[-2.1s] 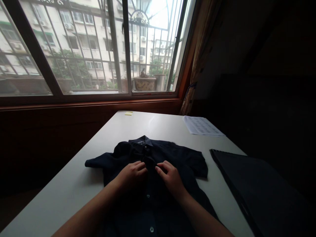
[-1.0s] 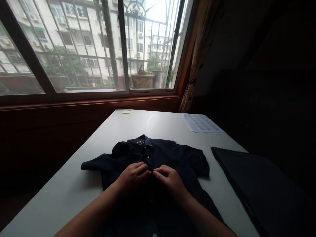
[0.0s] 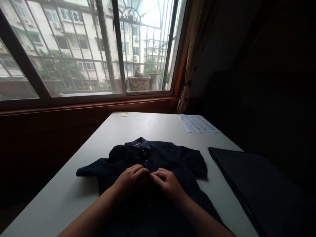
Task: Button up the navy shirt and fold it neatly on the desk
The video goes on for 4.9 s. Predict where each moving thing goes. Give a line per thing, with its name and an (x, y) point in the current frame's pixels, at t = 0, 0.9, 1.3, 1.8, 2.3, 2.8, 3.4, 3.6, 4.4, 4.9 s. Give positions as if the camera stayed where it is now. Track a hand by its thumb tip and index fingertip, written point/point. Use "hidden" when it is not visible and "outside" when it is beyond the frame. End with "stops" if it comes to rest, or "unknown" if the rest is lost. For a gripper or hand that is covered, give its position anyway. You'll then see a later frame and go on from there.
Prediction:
left hand: (146, 177)/(149, 174) (147, 178)/(146, 179) (147, 177)/(146, 179) (146, 177)/(146, 179) (146, 179)/(149, 180) (149, 178)/(147, 175) (148, 177)/(148, 172) (148, 178)/(147, 173) (145, 180)/(147, 172) (146, 182)/(152, 175)
right hand: (152, 175)/(149, 178) (151, 177)/(149, 177) (151, 178)/(149, 177) (151, 178)/(149, 178) (151, 179)/(149, 178) (151, 180)/(149, 178) (151, 182)/(149, 179) stops

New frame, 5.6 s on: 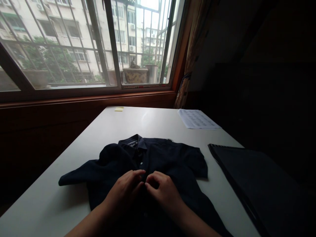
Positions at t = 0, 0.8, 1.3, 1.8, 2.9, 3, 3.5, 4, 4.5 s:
left hand: (140, 184)/(145, 173) (138, 182)/(142, 171) (139, 183)/(143, 173) (139, 183)/(142, 173) (138, 182)/(139, 175) (138, 180)/(139, 173) (132, 174)/(136, 166) (129, 171)/(132, 158) (136, 181)/(144, 178)
right hand: (148, 185)/(147, 187) (148, 184)/(147, 185) (147, 184)/(147, 186) (148, 182)/(147, 185) (147, 182)/(148, 184) (148, 179)/(148, 182) (147, 189)/(142, 168) (146, 192)/(142, 175) (144, 191)/(145, 170)

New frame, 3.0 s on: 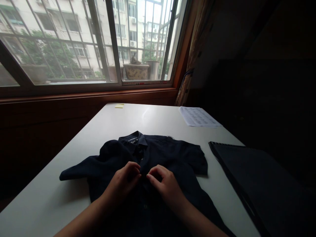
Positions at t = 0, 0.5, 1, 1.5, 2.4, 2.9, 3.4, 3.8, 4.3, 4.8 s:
left hand: (139, 176)/(140, 169) (132, 170)/(137, 162) (130, 167)/(133, 154) (136, 177)/(144, 174) (138, 178)/(144, 177) (136, 174)/(137, 177) (137, 174)/(138, 176) (137, 176)/(143, 176) (134, 173)/(138, 172) (136, 176)/(139, 167)
right hand: (149, 175)/(149, 178) (147, 184)/(143, 164) (147, 188)/(142, 171) (144, 186)/(145, 166) stops

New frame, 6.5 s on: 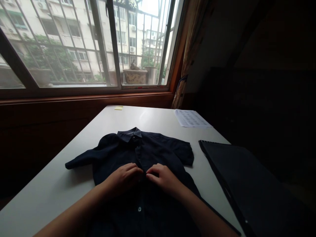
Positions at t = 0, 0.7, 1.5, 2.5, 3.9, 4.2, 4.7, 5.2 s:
navy short-sleeved shirt: (142, 176) (142, 178) (141, 179) (142, 181) stops
left hand: (138, 178)/(143, 175) (139, 179)/(140, 181) (138, 178)/(139, 179) (139, 182)/(139, 182) (141, 180)/(137, 185) (141, 182)/(139, 184) stops
right hand: (147, 176)/(145, 177) (150, 177)/(150, 175) (147, 182)/(142, 180) (146, 178)/(145, 180) (145, 181)/(145, 181) stops

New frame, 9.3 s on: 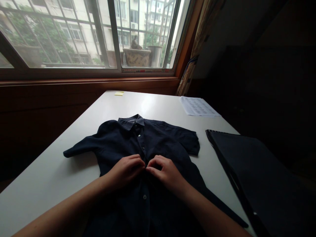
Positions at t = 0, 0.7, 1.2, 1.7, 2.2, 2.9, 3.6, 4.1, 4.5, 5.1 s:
left hand: (143, 167)/(145, 170) (143, 168)/(144, 171) (143, 168)/(144, 171) (143, 167)/(143, 170) (143, 167)/(142, 170) (140, 169)/(147, 167) (137, 165)/(143, 160) (134, 160)/(138, 161) (135, 161)/(136, 164) (136, 161)/(135, 163)
right hand: (147, 168)/(148, 170) (147, 168)/(147, 170) (148, 168)/(148, 171) (150, 163)/(150, 165) (152, 167)/(151, 158) (154, 162)/(153, 157) (145, 175)/(147, 166) (145, 179)/(154, 178) (145, 183)/(155, 181) (151, 183)/(156, 183)

